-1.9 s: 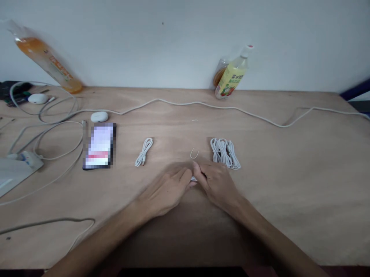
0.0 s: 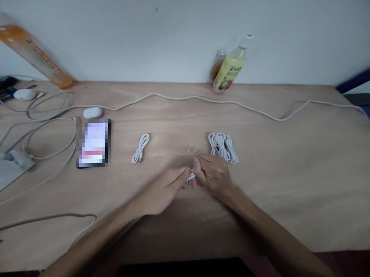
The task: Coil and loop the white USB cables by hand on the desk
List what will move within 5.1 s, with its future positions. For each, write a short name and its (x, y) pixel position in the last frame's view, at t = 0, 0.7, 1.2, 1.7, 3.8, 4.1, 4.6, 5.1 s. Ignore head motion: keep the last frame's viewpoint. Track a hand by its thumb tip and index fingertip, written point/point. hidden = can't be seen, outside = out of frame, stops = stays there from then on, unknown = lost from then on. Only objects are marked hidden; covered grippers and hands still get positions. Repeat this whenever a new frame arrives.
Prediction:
coiled white USB cable: (191, 176) (188, 182) (181, 189) (173, 196) (185, 157) (179, 152) (170, 148) (167, 147)
white twist tie: (192, 150) (192, 150) (192, 150) (192, 150) (192, 150) (192, 150) (190, 148) (184, 150)
left hand: (192, 167)/(190, 188) (183, 152)/(196, 180) (177, 181)/(179, 208) (187, 153)/(185, 167) (188, 156)/(174, 173) (181, 151)/(173, 169) (176, 147)/(169, 163) (176, 148)/(167, 162)
right hand: (195, 157)/(196, 176) (202, 168)/(198, 183) unknown

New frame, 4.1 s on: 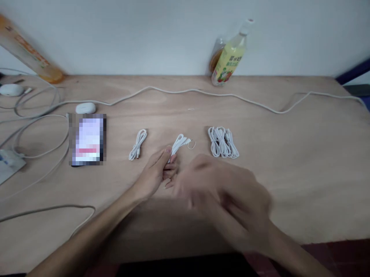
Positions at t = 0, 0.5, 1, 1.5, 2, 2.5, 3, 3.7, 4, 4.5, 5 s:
coiled white USB cable: (176, 147) (167, 143) (164, 142) (173, 146) (177, 149) (175, 153) (172, 156) (171, 155) (174, 158) (179, 159) (179, 158)
white twist tie: (191, 145) (188, 143) (182, 145) (174, 151) (172, 150) (173, 152) hidden hidden hidden hidden hidden
left hand: (178, 145)/(171, 165) (173, 142)/(167, 159) (173, 142)/(165, 157) (172, 144)/(170, 165) (177, 149)/(173, 169) (180, 150)/(168, 170) (174, 155)/(159, 172) (174, 151)/(160, 170) (179, 154)/(163, 173) (185, 153)/(167, 173) (180, 153)/(180, 170)

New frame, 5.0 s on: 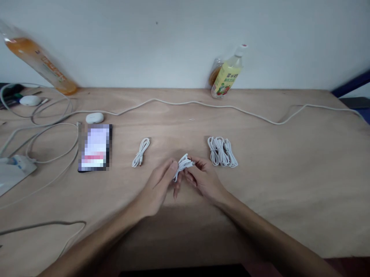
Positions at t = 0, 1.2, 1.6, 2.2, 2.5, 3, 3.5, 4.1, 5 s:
coiled white USB cable: (181, 166) (180, 159) (182, 161) (180, 161) (180, 169) (178, 169) (175, 169) (184, 159) (182, 172)
left hand: (182, 162)/(182, 177) (182, 164)/(183, 169) (182, 166)/(184, 171) (183, 163)/(181, 169) (187, 161)/(185, 165) (185, 162)/(183, 147) (184, 163)/(186, 163) (185, 167)/(186, 167) (188, 166)/(187, 157)
right hand: (179, 162)/(186, 174) (177, 159)/(180, 171) (176, 161)/(180, 173) (181, 160)/(186, 172) (182, 162)/(187, 172) (181, 165)/(184, 175) (183, 167)/(186, 179) (185, 157)/(190, 169) (187, 165)/(192, 180)

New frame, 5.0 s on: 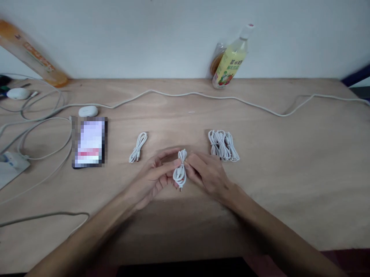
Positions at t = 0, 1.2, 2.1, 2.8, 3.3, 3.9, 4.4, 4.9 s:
coiled white USB cable: (181, 168) (182, 163) (179, 168) (183, 160) (181, 158) (178, 155) stops
white twist tie: (183, 164) (183, 161) (182, 163) (183, 161) (184, 160) (183, 157) stops
left hand: (187, 161)/(185, 152) (187, 162)/(183, 159) (186, 162)/(187, 154) (183, 162)/(184, 160) (184, 162)/(186, 165) (183, 161)/(185, 158) (180, 159)/(182, 158) (180, 158)/(182, 156)
right hand: (186, 161)/(191, 176) (183, 157)/(192, 170) (184, 164)/(185, 174) (185, 154)/(191, 167) (185, 157)/(192, 171) (189, 154)/(188, 167) (183, 159)/(182, 159) (186, 157)/(179, 157)

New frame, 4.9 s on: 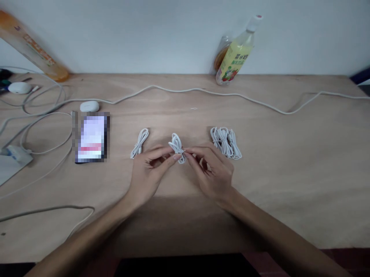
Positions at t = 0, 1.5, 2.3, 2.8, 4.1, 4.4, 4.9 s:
coiled white USB cable: (178, 149) (178, 149) (181, 145) (177, 150) (179, 159) stops
white twist tie: (183, 152) (179, 149) (181, 145) (177, 150) (179, 159) (181, 160) hidden
left hand: (181, 154)/(183, 152) (183, 151)/(188, 157) (174, 144)/(176, 136) (170, 142)/(173, 131) (183, 153)/(187, 146) (184, 154)/(186, 149) (187, 158)/(190, 151)
right hand: (187, 153)/(181, 153) (193, 148)/(182, 138) (190, 141)/(193, 150) (180, 151)/(175, 159) (184, 145)/(181, 145) stops

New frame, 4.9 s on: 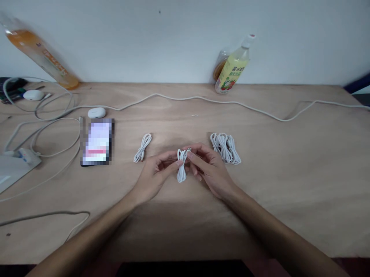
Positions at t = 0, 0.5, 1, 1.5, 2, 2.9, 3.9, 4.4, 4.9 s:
coiled white USB cable: (182, 165) (182, 165) (182, 166) (182, 166) (181, 166) (177, 168) (174, 165) (175, 165) (180, 162)
left hand: (188, 163)/(191, 156) (188, 160)/(195, 156) (187, 160)/(196, 156) (185, 159)/(193, 154) (185, 162)/(189, 151) (190, 162)/(193, 163) (179, 154)/(183, 154) (181, 156)/(185, 153) (181, 159)/(181, 154)
right hand: (185, 151)/(182, 153) (185, 151)/(183, 155) (185, 151)/(181, 154) (184, 152)/(182, 154) (188, 150)/(182, 152) (179, 162)/(181, 156) (181, 163)/(183, 163) (183, 160)/(185, 158) (180, 164)/(185, 156)

